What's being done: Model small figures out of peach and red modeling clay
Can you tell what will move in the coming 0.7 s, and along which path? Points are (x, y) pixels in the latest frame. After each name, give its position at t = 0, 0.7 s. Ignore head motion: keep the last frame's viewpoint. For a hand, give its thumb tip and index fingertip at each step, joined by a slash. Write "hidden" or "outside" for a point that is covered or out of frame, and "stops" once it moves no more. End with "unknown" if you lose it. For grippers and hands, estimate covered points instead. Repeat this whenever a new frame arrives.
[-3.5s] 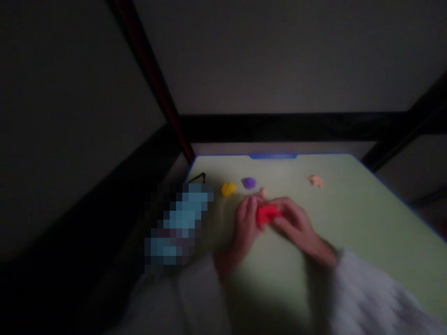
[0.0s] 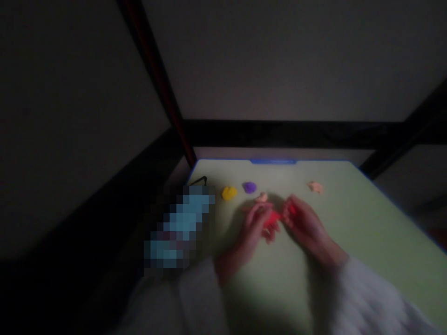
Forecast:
right hand: (289, 197)/(289, 207) (271, 213)/(268, 234)

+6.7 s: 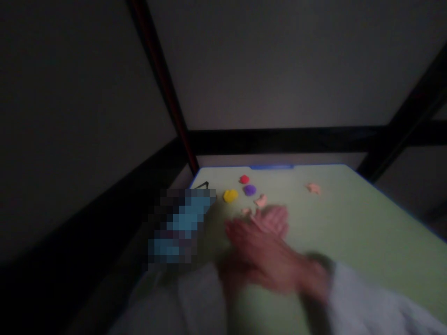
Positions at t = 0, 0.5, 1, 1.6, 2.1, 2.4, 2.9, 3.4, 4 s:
right hand: (244, 267)/(232, 221) (248, 247)/(242, 206) (257, 239)/(250, 202) (277, 221)/(274, 220) (274, 225)/(268, 214) (261, 235)/(260, 203) (268, 219)/(271, 192) (265, 217)/(263, 204) (269, 214)/(267, 209)

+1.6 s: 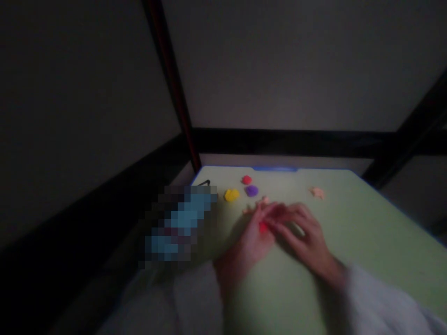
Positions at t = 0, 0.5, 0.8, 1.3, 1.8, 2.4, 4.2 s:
red modeling clay piece: (263, 228) (260, 226) (269, 231) hidden hidden hidden (277, 215)
left hand: (264, 204)/(272, 199) (257, 204)/(267, 202) (263, 209)/(274, 203) (267, 207)/(283, 205) (258, 200)/(282, 199) (259, 200)/(291, 199) (274, 208)/(277, 210)
right hand: (279, 225)/(276, 223) (276, 228)/(270, 216) (262, 238)/(263, 205) (270, 221)/(274, 195) (267, 220)/(265, 207) (271, 216)/(269, 211) (284, 210)/(283, 224)

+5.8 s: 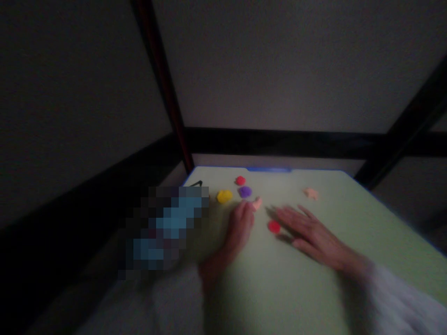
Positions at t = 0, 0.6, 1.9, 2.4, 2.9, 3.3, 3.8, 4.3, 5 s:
red modeling clay piece: (274, 226) (275, 218) (277, 217) (270, 222) (274, 227) (275, 218) (280, 226) (279, 218) (279, 219)
left hand: (254, 205)/(254, 214) (253, 205)/(255, 213) (261, 204)/(263, 215) (271, 210)/(264, 221) (275, 214)/(265, 225) (271, 211)/(269, 224) (277, 218)/(271, 228) (284, 222)/(279, 227) (276, 214)/(274, 225)
right hand: (289, 244)/(275, 216) (290, 254)/(275, 219) (280, 216)/(277, 224) (272, 218)/(276, 234) (276, 220)/(282, 237) (278, 213)/(280, 232) (280, 217)/(289, 234) (281, 213)/(288, 230) (282, 213)/(285, 228)

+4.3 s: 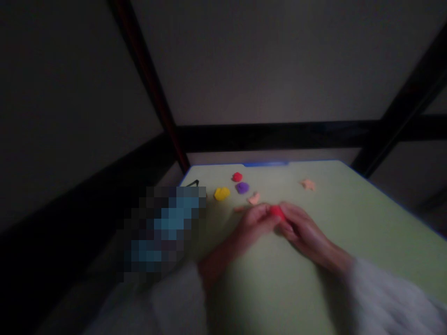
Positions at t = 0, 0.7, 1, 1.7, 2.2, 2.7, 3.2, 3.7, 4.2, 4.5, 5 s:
red modeling clay piece: (277, 212) (277, 212) (273, 205) (273, 211) (261, 213) (258, 217) (257, 215) (255, 215) (263, 220) (263, 222) (265, 224)
left hand: (282, 215)/(278, 221) (274, 208)/(272, 219) (275, 210)/(271, 199) (279, 216)/(282, 207) (255, 197)/(270, 197) (264, 203)/(267, 200) (262, 205)/(261, 199) (262, 205)/(264, 198) (265, 204)/(275, 201) (271, 209)/(277, 200) (265, 203)/(277, 198)
right hand: (279, 207)/(286, 222) (280, 207)/(283, 221) (275, 210)/(277, 218) (280, 219)/(277, 217) (266, 230)/(258, 216) (272, 226)/(263, 217) (264, 237)/(255, 219) (262, 249)/(284, 252) (257, 255)/(281, 256) (257, 256)/(280, 259) (261, 261)/(280, 266)

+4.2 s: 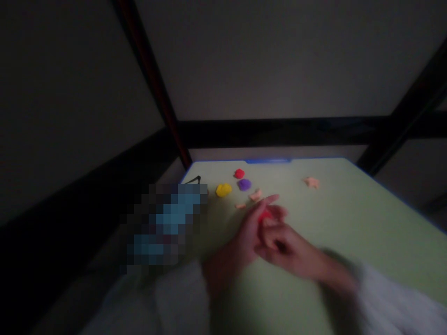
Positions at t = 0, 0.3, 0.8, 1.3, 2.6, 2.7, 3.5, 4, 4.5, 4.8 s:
red modeling clay piece: (265, 217) (265, 218) (267, 221) (269, 226) hidden hidden (265, 224) (267, 222) stops
left hand: (267, 201)/(277, 198) (273, 205)/(280, 196) (268, 200)/(280, 195) (275, 206)/(285, 201) (274, 205)/(281, 199) (273, 207)/(278, 201) (272, 211)/(279, 205) (277, 209)/(284, 205) (274, 205)/(277, 194) (271, 201)/(277, 192)
right hand: (258, 252)/(282, 253) (259, 252)/(282, 256) (262, 258)/(282, 263) (263, 260)/(287, 265) (283, 235)/(296, 243) (281, 231)/(287, 233) (262, 255)/(287, 257) (267, 259)/(285, 260) (270, 245)/(292, 251) (274, 249)/(294, 253)

